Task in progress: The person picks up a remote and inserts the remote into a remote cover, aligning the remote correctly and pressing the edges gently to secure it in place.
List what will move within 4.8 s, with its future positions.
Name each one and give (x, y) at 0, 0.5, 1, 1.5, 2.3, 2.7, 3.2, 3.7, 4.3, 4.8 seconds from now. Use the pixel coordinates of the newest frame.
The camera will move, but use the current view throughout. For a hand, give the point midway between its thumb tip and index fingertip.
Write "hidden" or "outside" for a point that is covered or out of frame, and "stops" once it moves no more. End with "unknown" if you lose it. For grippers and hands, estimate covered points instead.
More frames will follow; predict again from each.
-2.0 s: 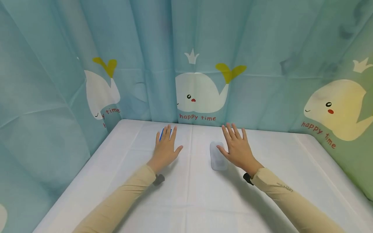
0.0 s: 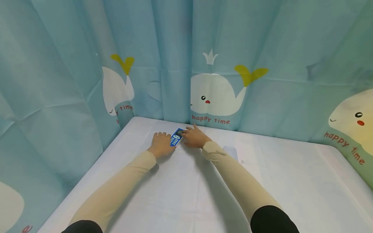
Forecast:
blue and white remote control: (177, 137) (177, 139) (179, 140) (186, 137) (200, 147) (207, 153) (201, 157) (202, 159) (197, 157) (201, 164)
translucent remote cover: (232, 154) (232, 154) (232, 154) (232, 154) (232, 154) (232, 154) (232, 154) (237, 162) (234, 159) (233, 163)
left hand: (172, 142) (171, 141) (171, 141) (177, 137) (193, 148) (198, 154) (193, 158) (195, 160) (188, 159) (194, 165)
right hand: (183, 140) (183, 137) (188, 140) (195, 137) (213, 148) (222, 153) (240, 173) (236, 173) (218, 169) (221, 167)

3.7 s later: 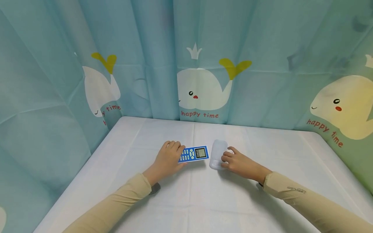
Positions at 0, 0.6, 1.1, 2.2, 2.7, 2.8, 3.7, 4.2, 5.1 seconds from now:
blue and white remote control: (192, 154) (186, 153) (191, 159) (196, 157) (196, 158) (196, 158) (196, 157) (198, 153) (201, 152)
translucent remote cover: (219, 154) (215, 152) (216, 157) (215, 157) (214, 157) (214, 157) (215, 157) (214, 158) (212, 161)
left hand: (185, 156) (179, 155) (184, 161) (191, 159) (190, 161) (190, 161) (191, 158) (192, 154) (197, 155)
right hand: (226, 166) (209, 163) (212, 161) (213, 159) (214, 163) (215, 163) (216, 160) (208, 150) (214, 150)

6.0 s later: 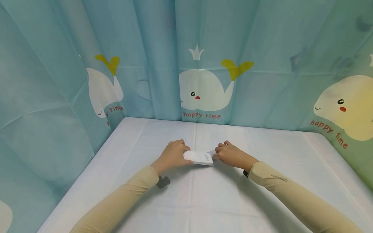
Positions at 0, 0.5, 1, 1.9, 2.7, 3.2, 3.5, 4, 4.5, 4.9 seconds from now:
blue and white remote control: (198, 157) (202, 155) (203, 156) (205, 155) (206, 152) (205, 143) (201, 132) (208, 129) (213, 127) (211, 131)
translucent remote cover: (214, 156) (215, 155) (215, 156) (221, 157) (223, 154) (222, 138) (221, 119) (231, 114) (232, 122) (226, 130)
left hand: (191, 158) (196, 154) (196, 158) (199, 155) (201, 153) (200, 144) (194, 136) (201, 133) (204, 129) (199, 132)
right hand: (218, 160) (217, 159) (218, 163) (217, 159) (213, 147) (209, 134) (223, 134) (218, 137) (214, 136) (220, 135)

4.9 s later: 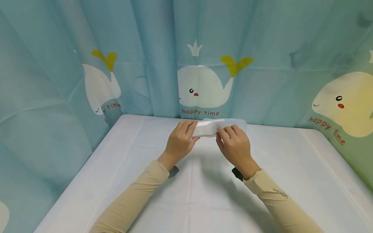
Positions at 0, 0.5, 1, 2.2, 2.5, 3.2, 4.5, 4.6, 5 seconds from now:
blue and white remote control: (210, 129) (212, 142) (214, 143) (211, 136) (213, 143) (212, 137) (213, 145) (213, 145) (212, 137)
translucent remote cover: (225, 127) (224, 143) (227, 143) (224, 135) (224, 142) (225, 133) (226, 142) (226, 142) (227, 132)
left hand: (198, 130) (204, 138) (209, 140) (202, 137) (206, 143) (204, 140) (209, 146) (209, 145) (203, 139)
right hand: (219, 133) (218, 133) (214, 136) (214, 136) (213, 135) (216, 146) (213, 137) (212, 136) (212, 143)

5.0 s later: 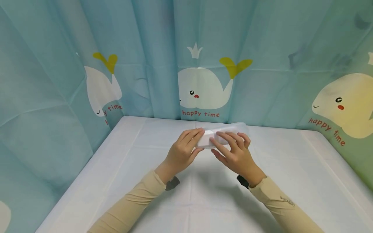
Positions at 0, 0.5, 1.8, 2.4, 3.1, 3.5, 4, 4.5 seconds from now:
translucent remote cover: (227, 133) (227, 134) (220, 133) (221, 130) (222, 137) (217, 135) stops
right hand: (212, 144) (213, 148) (221, 142) (211, 148) (201, 149) (217, 138) (213, 143) (205, 154)

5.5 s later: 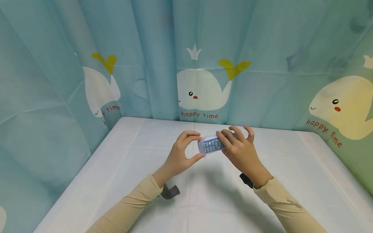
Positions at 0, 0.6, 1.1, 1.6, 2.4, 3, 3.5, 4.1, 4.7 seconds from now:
blue and white remote control: (217, 144) (213, 149) (216, 148) (213, 150) (216, 152) (218, 152) (220, 152) (218, 151) (216, 159)
translucent remote cover: (217, 144) (213, 149) (216, 148) (213, 150) (216, 152) (218, 152) (220, 152) (218, 151) (216, 159)
left hand: (203, 148) (199, 145) (203, 151) (202, 152) (199, 148) (198, 150) (196, 152) (197, 158) (195, 162)
right hand: (220, 140) (217, 148) (222, 146) (217, 148) (220, 148) (224, 148) (222, 147) (220, 152) (219, 159)

